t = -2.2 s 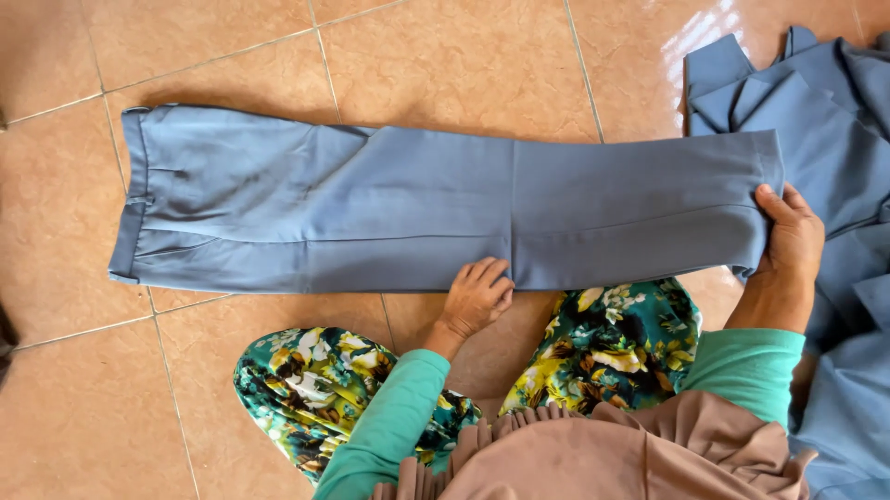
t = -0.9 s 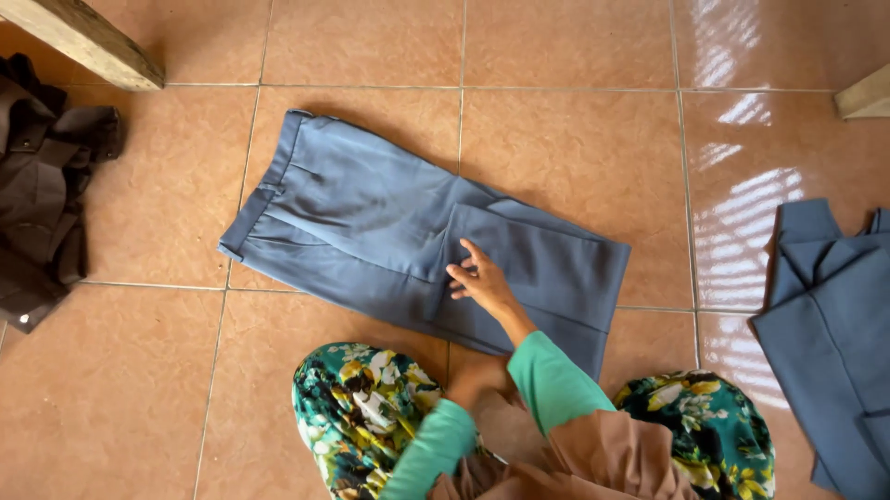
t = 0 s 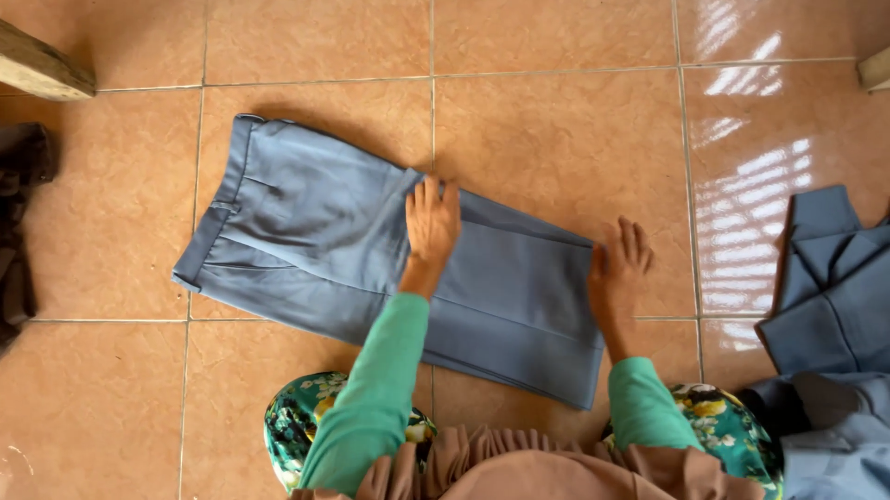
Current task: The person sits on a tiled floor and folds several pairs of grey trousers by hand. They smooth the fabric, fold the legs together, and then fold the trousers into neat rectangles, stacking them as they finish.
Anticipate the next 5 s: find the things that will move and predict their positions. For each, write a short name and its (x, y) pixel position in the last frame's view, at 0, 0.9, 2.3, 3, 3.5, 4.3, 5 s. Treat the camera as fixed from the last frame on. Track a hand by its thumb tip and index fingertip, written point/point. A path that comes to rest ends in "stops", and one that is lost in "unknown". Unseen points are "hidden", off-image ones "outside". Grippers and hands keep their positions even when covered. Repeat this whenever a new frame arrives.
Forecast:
grey-blue trousers: (396, 264) (404, 261) (494, 305) (513, 303) (505, 305) (505, 305) (513, 307)
left hand: (452, 197)/(447, 183) (414, 272)/(412, 250) (396, 304)/(393, 312) (428, 353)/(405, 329) (467, 340)/(446, 313) (464, 333)/(444, 304) (465, 330)/(444, 302)
right hand: (594, 248)/(596, 227) (595, 309)/(623, 287) (450, 343)/(454, 310) (595, 329)/(589, 303) (483, 364)/(485, 335) (576, 249)/(585, 224) (561, 273)/(558, 247)

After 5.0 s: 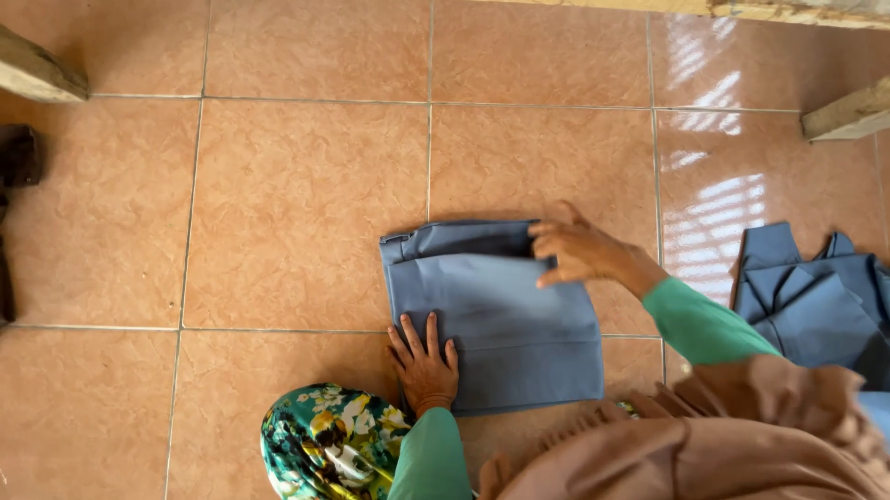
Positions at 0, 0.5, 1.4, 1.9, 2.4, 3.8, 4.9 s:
grey-blue trousers: (494, 317) (492, 311) (492, 311) (492, 311) (498, 313) (488, 296) (484, 299)
left hand: (449, 338)/(430, 311) (451, 339)/(433, 311) (450, 343)/(433, 317) (447, 344)/(429, 320) (434, 346)/(397, 334) (517, 394)/(511, 406) (385, 275)/(387, 265)
right hand: (540, 288)/(537, 263) (600, 198)/(606, 196) (523, 337)/(537, 309) (534, 373)/(548, 343) (525, 406)/(553, 356) (529, 378)/(540, 344) (566, 286)/(575, 281)

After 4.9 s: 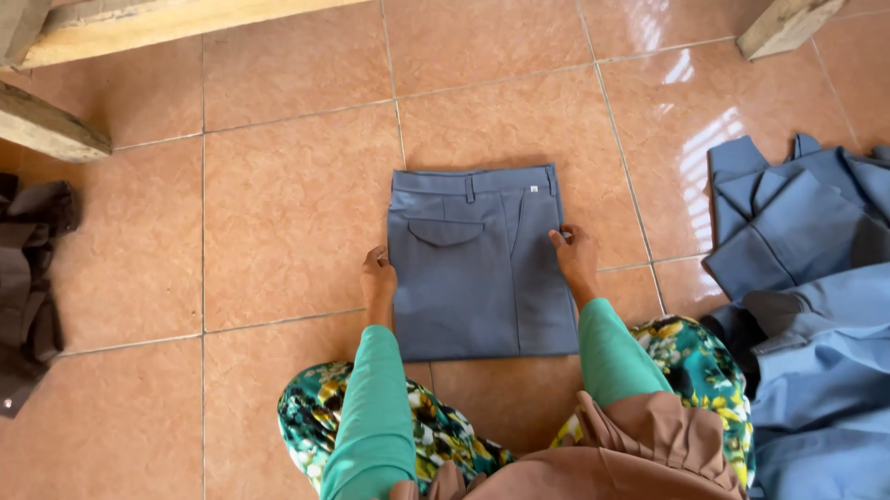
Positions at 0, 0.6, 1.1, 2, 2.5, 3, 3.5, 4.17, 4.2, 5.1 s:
grey-blue trousers: (480, 264) (489, 264) (485, 254) (483, 255) (483, 255) (482, 252) (485, 254) (472, 253) (470, 256) (133, 439)
left hand: (382, 256)/(384, 248) (391, 259)/(391, 262) (409, 318)/(398, 317) (399, 323)/(398, 322) (403, 329)/(402, 330) (463, 304)/(456, 280) (549, 327)/(543, 297) (490, 325)/(480, 330) (483, 327)/(473, 332) outside
right hand: (552, 231)/(561, 227) (564, 215)/(573, 213) (569, 277)/(577, 276) (576, 310)/(581, 308) (567, 257)/(572, 261) (570, 265)/(579, 262) (545, 271)/(553, 244) (528, 262)/(565, 244) (529, 256)/(559, 240) (197, 334)/(215, 302)

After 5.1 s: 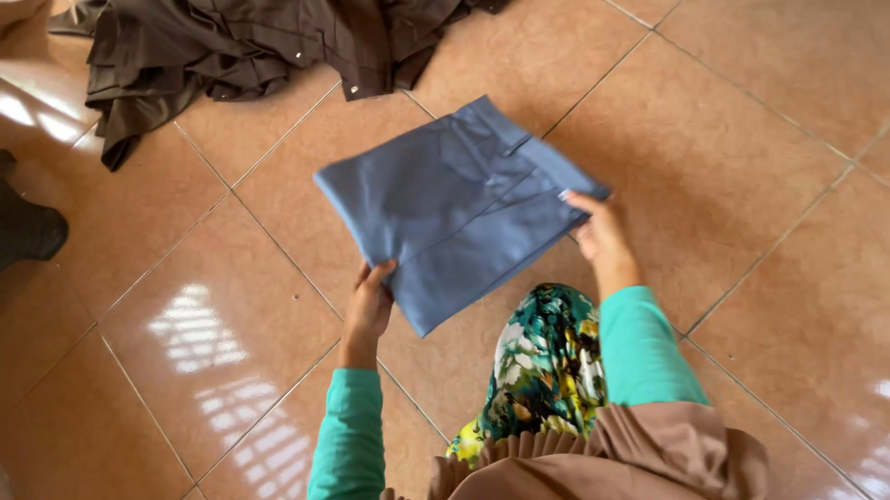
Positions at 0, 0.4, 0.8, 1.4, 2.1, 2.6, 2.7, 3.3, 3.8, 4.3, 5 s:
grey-blue trousers: (452, 211) (432, 249) (788, 419) stops
left hand: (399, 261)/(389, 245) (389, 315)/(373, 304) (448, 271)/(422, 243) (525, 253)/(502, 224) (676, 309)/(673, 271) (816, 438)/(822, 398) (865, 491)/(875, 451) outside outside outside (874, 424)/(854, 438)
right hand: (562, 191)/(584, 180) (521, 254)/(546, 233) (520, 249)/(533, 213) (530, 254)/(545, 220) (692, 326)/(728, 305) (858, 473)/outside outside outside outside outside outside

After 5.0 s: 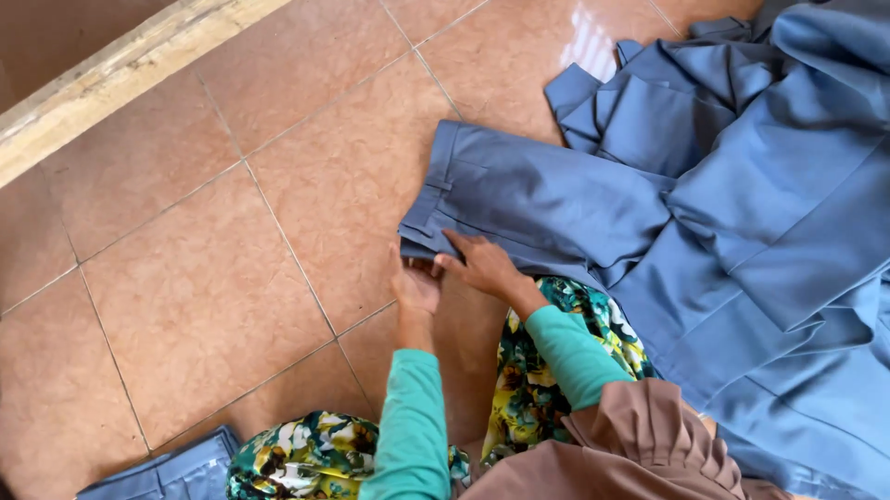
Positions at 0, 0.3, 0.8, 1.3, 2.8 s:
grey-blue trousers: (584, 222) (584, 224) (488, 236) (421, 254) (367, 279)
left hand: (404, 242)/(424, 249) (422, 235)/(427, 251) (291, 297)/(304, 314) (343, 321)/(340, 325) (285, 318)/(327, 316)
right hand: (443, 259)/(444, 231) (468, 283)/(456, 254) (445, 305)/(424, 288) (405, 299)/(387, 293) (386, 317)/(355, 305)

